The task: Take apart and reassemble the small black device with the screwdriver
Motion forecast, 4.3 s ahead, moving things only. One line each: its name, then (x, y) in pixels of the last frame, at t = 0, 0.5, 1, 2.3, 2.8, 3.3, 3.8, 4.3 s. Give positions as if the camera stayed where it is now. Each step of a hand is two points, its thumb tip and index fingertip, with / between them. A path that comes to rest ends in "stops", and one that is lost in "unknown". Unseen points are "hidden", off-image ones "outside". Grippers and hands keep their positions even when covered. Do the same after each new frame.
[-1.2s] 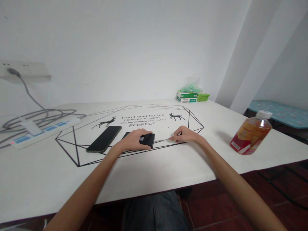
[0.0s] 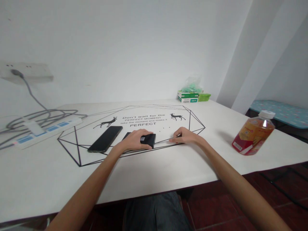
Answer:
left hand: (152, 148)/(154, 134) (153, 146)/(153, 133) (140, 124)/(135, 122) (148, 131)/(146, 134) (137, 126)/(130, 123) (151, 134)/(150, 133) (155, 148)/(154, 133) (155, 147)/(154, 133)

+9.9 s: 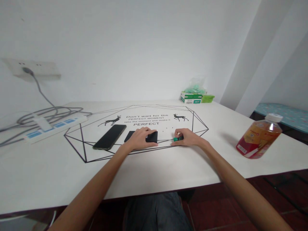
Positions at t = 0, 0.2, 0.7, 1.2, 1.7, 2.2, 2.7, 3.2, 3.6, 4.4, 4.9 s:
green and black screwdriver: (177, 139) (176, 137) (176, 137) (177, 138) (177, 136) (179, 136) (185, 128) (185, 130) (184, 128) (186, 135) (186, 135)
black device casing: (142, 137) (142, 137) (142, 137) (142, 137) (141, 138) (141, 138) (141, 138) (143, 137) (147, 127) (150, 128) (164, 121)
green circuit board on base plate: hidden hidden hidden hidden hidden hidden hidden hidden hidden (140, 132) (142, 148)
left hand: (158, 145)/(157, 132) (158, 145)/(156, 132) (157, 145)/(156, 132) (157, 146)/(157, 132) (158, 136)/(158, 137) (159, 137)/(160, 137) (166, 128)/(166, 128) (155, 139)/(155, 130) (151, 129)/(150, 123) (147, 120)/(147, 121) (152, 144)/(149, 145)
right hand: (172, 144)/(178, 140) (172, 139)/(182, 141) (172, 140)/(181, 141) (173, 142)/(181, 140) (174, 139)/(183, 138) (174, 139)/(184, 137) (182, 129)/(187, 132) (179, 130)/(185, 132) (177, 121)/(181, 125) (153, 127)/(157, 132) (166, 117)/(170, 125)

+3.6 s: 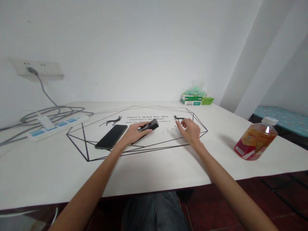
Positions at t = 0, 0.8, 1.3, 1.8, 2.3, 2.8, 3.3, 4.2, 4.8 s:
green and black screwdriver: (183, 129) (185, 136) (185, 136) (185, 136) (184, 131) (184, 127) (173, 108) (162, 118) (160, 118)
black device casing: (148, 127) (151, 129) (164, 122) (154, 125) stops
green circuit board on base plate: hidden (141, 132) (142, 148) (151, 144) stops
left hand: (152, 129)/(150, 123) (148, 120)/(148, 122) (153, 144)/(150, 145) (161, 147)/(160, 137) (159, 151)/(160, 135) (159, 151)/(160, 137) (157, 137)/(156, 135) (161, 135)/(164, 136) (163, 135)/(164, 135)
right hand: (177, 122)/(180, 126) (154, 128)/(157, 132) (166, 118)/(170, 126) (157, 125)/(159, 129) (169, 120)/(171, 124) (182, 129)/(185, 130) (172, 105)/(174, 111) (160, 116)/(165, 119) (160, 118)/(160, 119)

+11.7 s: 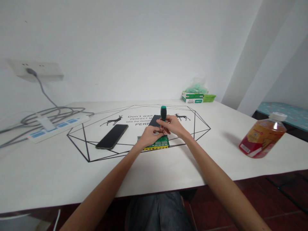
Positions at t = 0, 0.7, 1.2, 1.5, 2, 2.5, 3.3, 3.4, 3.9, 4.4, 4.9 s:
green and black screwdriver: (163, 117) (163, 117) (164, 117) (165, 117) (165, 117) (167, 116) (173, 112) (173, 113) (172, 113) (161, 119) (159, 121)
left hand: (164, 134)/(166, 135) (164, 133)/(166, 134) (165, 134)/(166, 134) (165, 133)/(166, 134) (165, 134)/(165, 134) (161, 135)/(165, 134) (157, 131)/(160, 131) (156, 131)/(159, 131) (154, 132)/(157, 129) (156, 138)/(156, 138) (152, 138)/(154, 137)
right hand: (156, 121)/(160, 125) (156, 121)/(160, 124) (157, 121)/(160, 125) (157, 121)/(160, 125) (157, 120)/(160, 124) (159, 117)/(163, 123) (164, 111)/(167, 118) (164, 112)/(166, 119) (163, 113)/(165, 119) (153, 121)/(159, 128) (149, 124)/(154, 129)

